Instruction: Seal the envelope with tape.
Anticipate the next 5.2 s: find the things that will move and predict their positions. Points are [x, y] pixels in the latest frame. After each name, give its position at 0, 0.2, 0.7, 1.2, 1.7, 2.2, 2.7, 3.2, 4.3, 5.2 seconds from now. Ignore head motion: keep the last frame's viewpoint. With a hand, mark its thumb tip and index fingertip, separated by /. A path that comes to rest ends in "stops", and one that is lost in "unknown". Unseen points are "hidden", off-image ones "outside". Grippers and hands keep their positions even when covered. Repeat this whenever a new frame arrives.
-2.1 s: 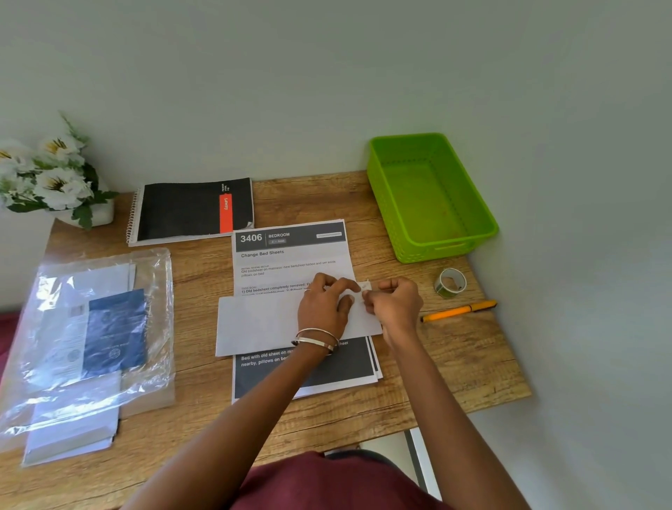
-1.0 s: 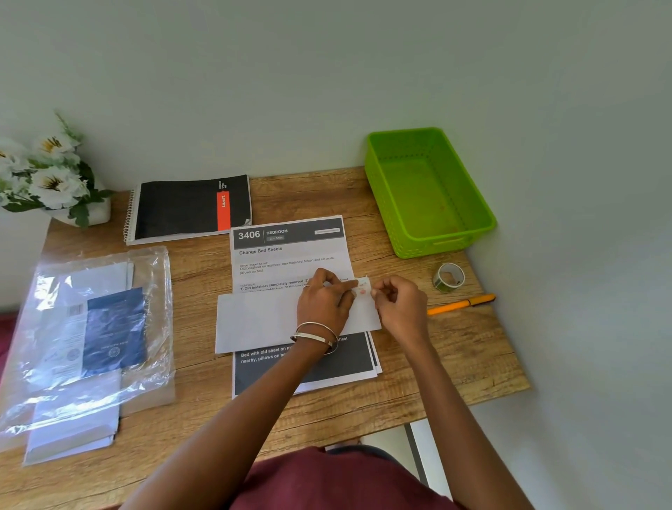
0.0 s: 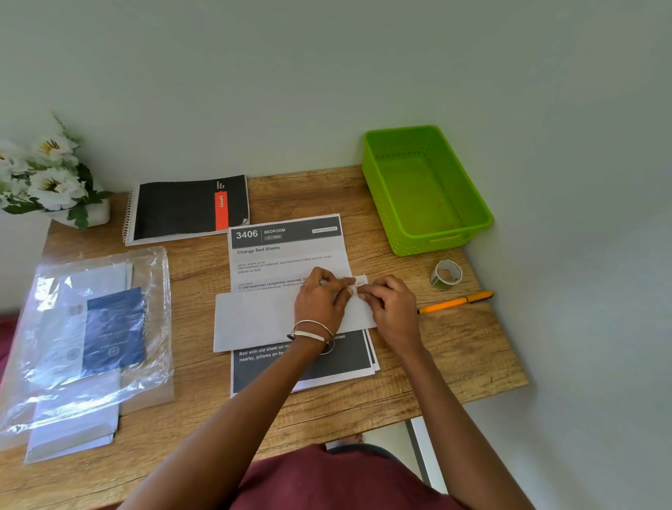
white envelope with stamp: [290, 314] [290, 314] [290, 314] [290, 314] [290, 313] [291, 312] [291, 312] [292, 311] [296, 303] [445, 195]
left hand: [347, 289]/[350, 280] [349, 289]/[351, 279] [349, 289]/[349, 279] [355, 291]/[350, 278] [355, 291]/[350, 278] [355, 292]/[348, 277] [342, 290]/[348, 276] [342, 292]/[350, 278] [218, 307]/[216, 307] [385, 211]/[388, 203]
right hand: [365, 293]/[362, 289] [366, 293]/[362, 289] [363, 298]/[360, 289] [378, 296]/[360, 278] [375, 297]/[359, 278] [373, 303]/[369, 291] [369, 306]/[354, 282] [382, 305]/[370, 286] [356, 299]/[361, 295] [488, 219]/[485, 216]

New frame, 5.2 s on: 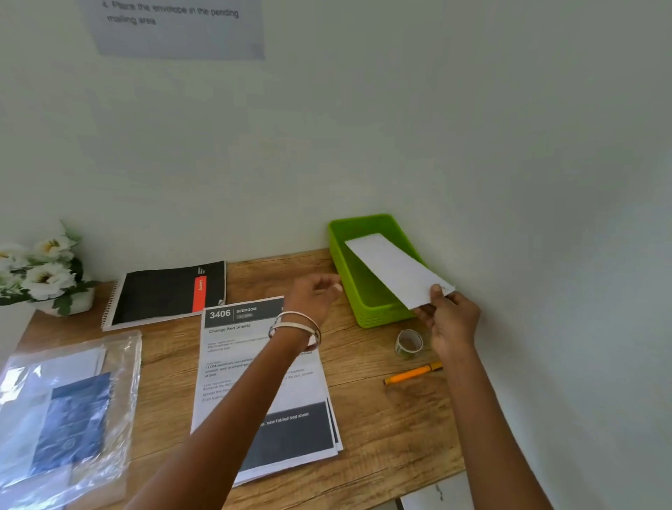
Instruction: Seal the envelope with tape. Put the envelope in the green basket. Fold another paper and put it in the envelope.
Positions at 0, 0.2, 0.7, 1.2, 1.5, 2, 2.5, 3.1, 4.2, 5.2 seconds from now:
printed sheet numbered 3406: [250, 370] [250, 370] [250, 370] [250, 382] [241, 385] [238, 382] [244, 394] [245, 395] [241, 383] [238, 409]
printed sheet numbered 3405: hidden hidden hidden [273, 472] [266, 476] [269, 478] [191, 338] [194, 335] [249, 323] [249, 323]
left hand: [340, 286]/[342, 279] [352, 303]/[356, 295] [310, 321]/[315, 317] [219, 383]/[203, 373] [218, 390]/[195, 373] [209, 380]/[190, 368] [215, 366]/[199, 354] [202, 378]/[200, 359] [197, 358]/[205, 359] [207, 363]/[211, 351]
right hand: [431, 289]/[428, 286] [421, 292]/[420, 290] [418, 287]/[410, 307] [305, 359]/[324, 354] [299, 367]/[318, 355] [311, 360]/[313, 360] [315, 363]/[317, 357] [308, 346]/[310, 348] [297, 315]/[294, 303] [244, 366]/[248, 335]

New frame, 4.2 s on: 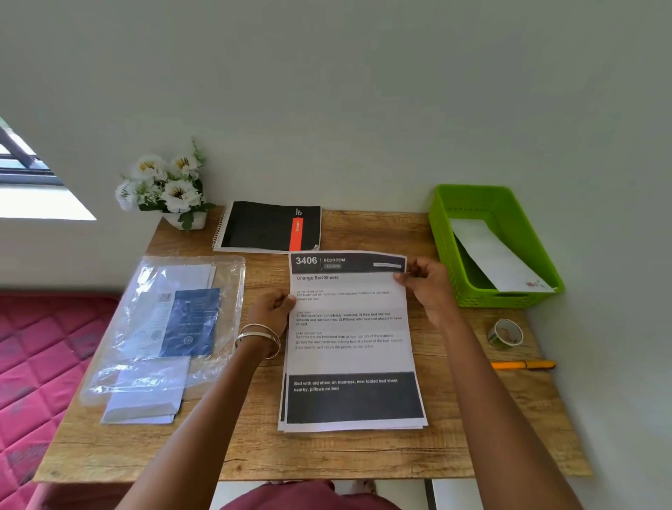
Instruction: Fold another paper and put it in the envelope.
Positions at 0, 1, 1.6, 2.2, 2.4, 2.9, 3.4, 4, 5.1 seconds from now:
printed sheet numbered 3406: [351, 334] [341, 355] [347, 353] [345, 357] [344, 357] [337, 342] [340, 337] [344, 335] [345, 311]
left hand: [294, 296]/[300, 298] [302, 303]/[306, 292] [309, 314]/[304, 296] [306, 347]/[308, 326] [308, 347]/[307, 325] [302, 332]/[304, 318] [305, 371]/[304, 320] [311, 384]/[314, 336] [304, 330]/[288, 301]
right hand: [394, 279]/[395, 266] [334, 314]/[340, 286] [379, 315]/[390, 288] [352, 444]/[341, 382] [353, 431]/[345, 396] [351, 341]/[352, 325] [338, 378]/[347, 334] [369, 386]/[361, 369] [391, 316]/[402, 301]

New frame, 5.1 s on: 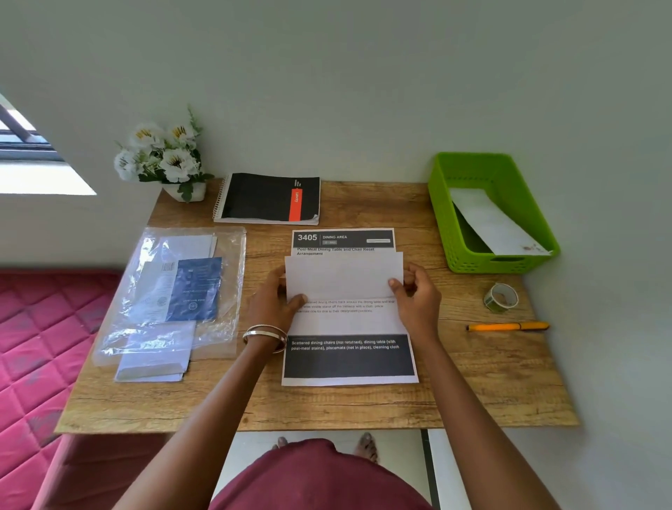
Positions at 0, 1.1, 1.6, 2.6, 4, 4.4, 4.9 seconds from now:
printed sheet numbered 3406: [344, 276] [346, 275] [347, 274] [343, 302] [360, 301] stops
left hand: [305, 295]/[289, 268] [307, 293]/[305, 271] [309, 290]/[307, 274] [317, 304]/[310, 285] [146, 382]/[155, 374] [143, 377]/[154, 374] [151, 372]/[155, 366]
right hand: [390, 281]/[401, 267] [382, 287]/[391, 258] [381, 293]/[386, 263] [344, 308]/[348, 275] [208, 361]/[201, 351] [190, 373]/[183, 360] [178, 359]/[187, 361]

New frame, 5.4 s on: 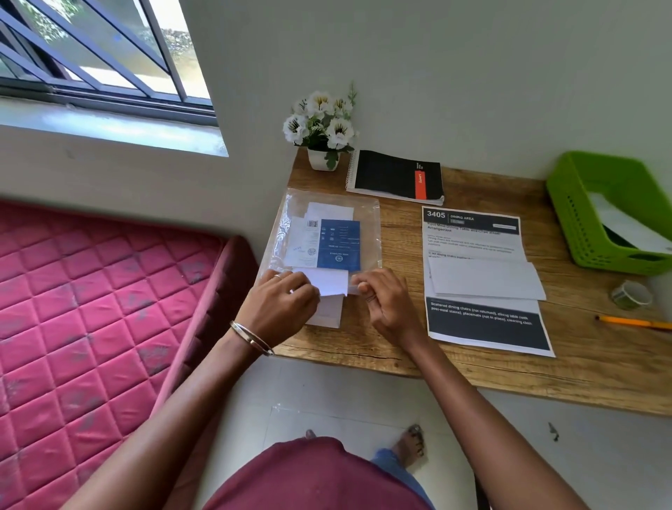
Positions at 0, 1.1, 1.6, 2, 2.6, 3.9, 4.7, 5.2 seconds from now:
white envelope with yellow flap strip: [323, 273] [403, 200] [500, 222] [509, 221] [484, 255] [474, 283] [477, 280] [471, 289]
left hand: [316, 289]/[312, 297] [363, 163]/[375, 166] [455, 175]/[460, 178] [476, 178]/[481, 180] [481, 223]/[488, 225] [513, 311]/[520, 239] [518, 316]/[510, 243] [519, 313]/[506, 258]
right hand: [362, 282]/[353, 282] [480, 244]/[453, 243] [599, 243]/[528, 244] [574, 265]/[567, 253] [572, 242]/[592, 215] [531, 280]/[529, 265] [541, 274]/[543, 259] [537, 265]/[548, 260]

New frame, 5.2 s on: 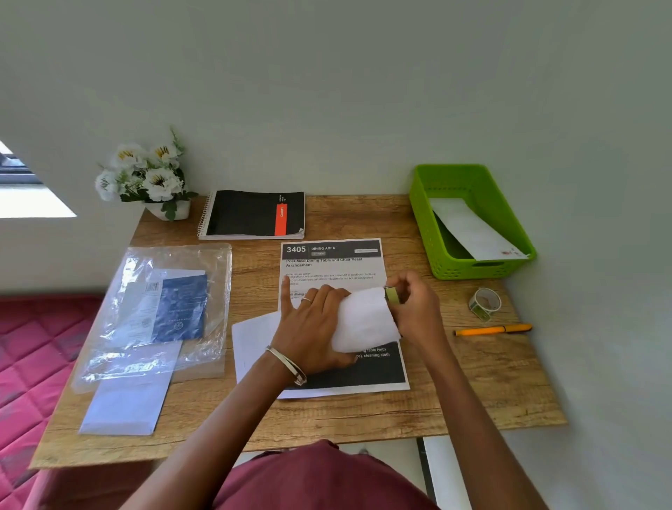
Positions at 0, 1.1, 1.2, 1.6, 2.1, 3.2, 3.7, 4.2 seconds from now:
printed sheet numbered 3406: [349, 313] [349, 313] [349, 313] [347, 316] [366, 300] [415, 258] [414, 271] [398, 270]
white envelope with yellow flap strip: [318, 332] [313, 310] [302, 308] [276, 302] [275, 301] [277, 291] [281, 296] [301, 301]
left hand: [358, 354]/[344, 294] [341, 331]/[328, 268] [330, 324]/[315, 270] [302, 322]/[286, 270] [301, 323]/[286, 268] [300, 316]/[286, 260] [310, 321]/[292, 262] [330, 327]/[312, 266]
right hand: [374, 297]/[384, 288] [368, 271]/[366, 283] [385, 257]/[377, 267] [368, 305]/[402, 303] [392, 293]/[396, 291] [468, 265]/[476, 252] [465, 267]/[468, 254] [419, 262]/[441, 245]

